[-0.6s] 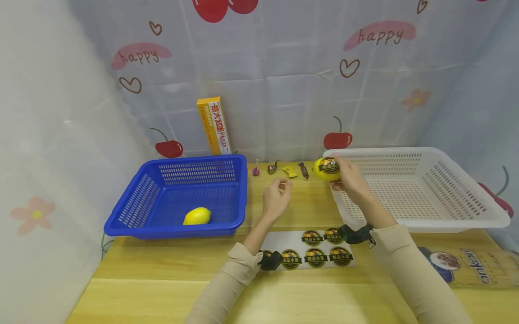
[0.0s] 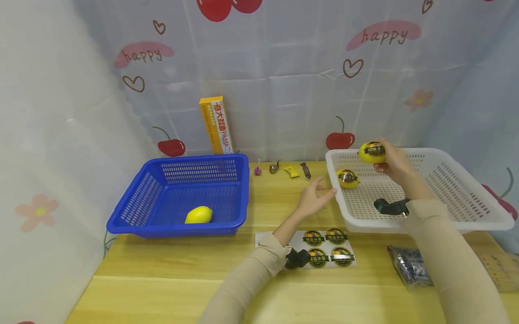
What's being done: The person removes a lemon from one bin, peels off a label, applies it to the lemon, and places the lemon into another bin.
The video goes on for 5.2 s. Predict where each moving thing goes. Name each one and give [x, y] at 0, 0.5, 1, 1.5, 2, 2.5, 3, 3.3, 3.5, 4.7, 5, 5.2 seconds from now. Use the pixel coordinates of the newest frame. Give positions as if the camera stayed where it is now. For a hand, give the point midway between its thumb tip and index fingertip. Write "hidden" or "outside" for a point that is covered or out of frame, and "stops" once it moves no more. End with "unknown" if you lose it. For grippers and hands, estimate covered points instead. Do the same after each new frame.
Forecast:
yellow lemon with sticker: [372, 152] [377, 158] [372, 171] [369, 177] stops
left hand: [332, 183] [340, 185] [340, 185] [340, 185] [338, 185] [318, 179] [246, 169] [215, 177] [209, 176] [202, 200] [204, 207] [206, 208]
right hand: [377, 143] [383, 150] [374, 164] [372, 170] [383, 162] [367, 150] [328, 155] [299, 157] [289, 160] [250, 179] stops

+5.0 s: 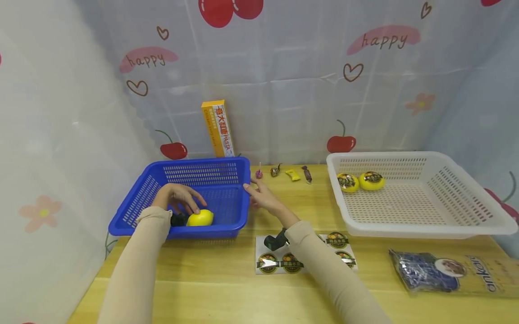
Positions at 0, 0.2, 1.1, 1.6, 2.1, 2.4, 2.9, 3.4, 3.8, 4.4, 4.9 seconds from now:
yellow lemon: [200, 218] [201, 218] [203, 218] [199, 218] [199, 220] [199, 219] [199, 220] [203, 218] [206, 203] [231, 185] [266, 190]
left hand: [205, 210] [207, 211] [212, 215] [208, 215] [204, 216] [207, 213] [207, 216] [209, 217] [217, 200] [241, 182] [272, 190]
right hand: [250, 182] [249, 182] [249, 182] [249, 181] [249, 182] [249, 182] [249, 182] [248, 181] [248, 182] [272, 183] [303, 191]

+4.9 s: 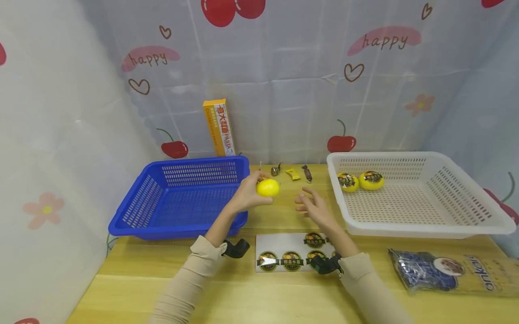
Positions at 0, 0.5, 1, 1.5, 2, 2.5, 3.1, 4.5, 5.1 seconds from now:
yellow lemon: [268, 188] [291, 199] [291, 200] [292, 200] [288, 197] stops
round black and gold sticker: [314, 239] [314, 239] [314, 239] [314, 239] [314, 239] [314, 239] [314, 239] [309, 237] [289, 201]
left hand: [273, 189] [295, 200] [296, 201] [296, 200] [293, 196] [291, 193] [299, 203] [306, 233] [286, 200]
right hand: [303, 190] [316, 204] [320, 210] [319, 218] [324, 225] [327, 232] [327, 233] [325, 231] [312, 199]

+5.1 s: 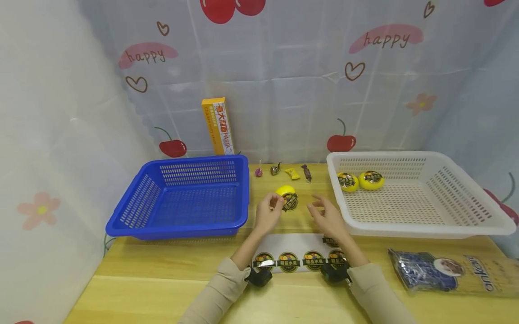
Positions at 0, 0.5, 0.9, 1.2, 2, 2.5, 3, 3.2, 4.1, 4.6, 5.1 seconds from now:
round black and gold sticker: [289, 202] [276, 187] [274, 187] [276, 188] [285, 187] [287, 190] stops
left hand: [286, 200] [271, 188] [270, 188] [272, 189] [282, 186] [286, 185] [280, 186] stops
right hand: [312, 199] [292, 183] [286, 185] [287, 188] [296, 174] [293, 176] [286, 181] [285, 183] [285, 184] [287, 185] [295, 186]

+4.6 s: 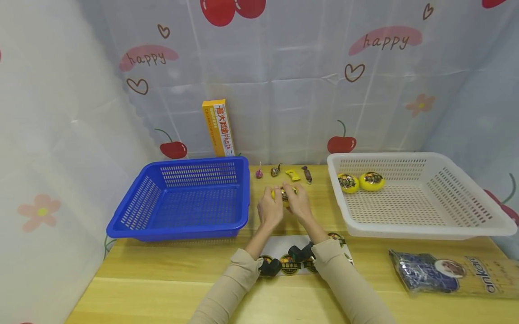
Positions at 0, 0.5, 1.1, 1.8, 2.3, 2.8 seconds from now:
yellow lemon: [284, 195] [286, 195] [299, 187] [366, 165] [398, 162] hidden
round black and gold sticker: [284, 193] [286, 192] [302, 185] [371, 162] [401, 158] hidden
left hand: [279, 190] [279, 190] [279, 189] [322, 186] [344, 189] [345, 189]
right hand: [287, 186] [295, 187] [304, 177] [371, 154] [400, 153] unknown

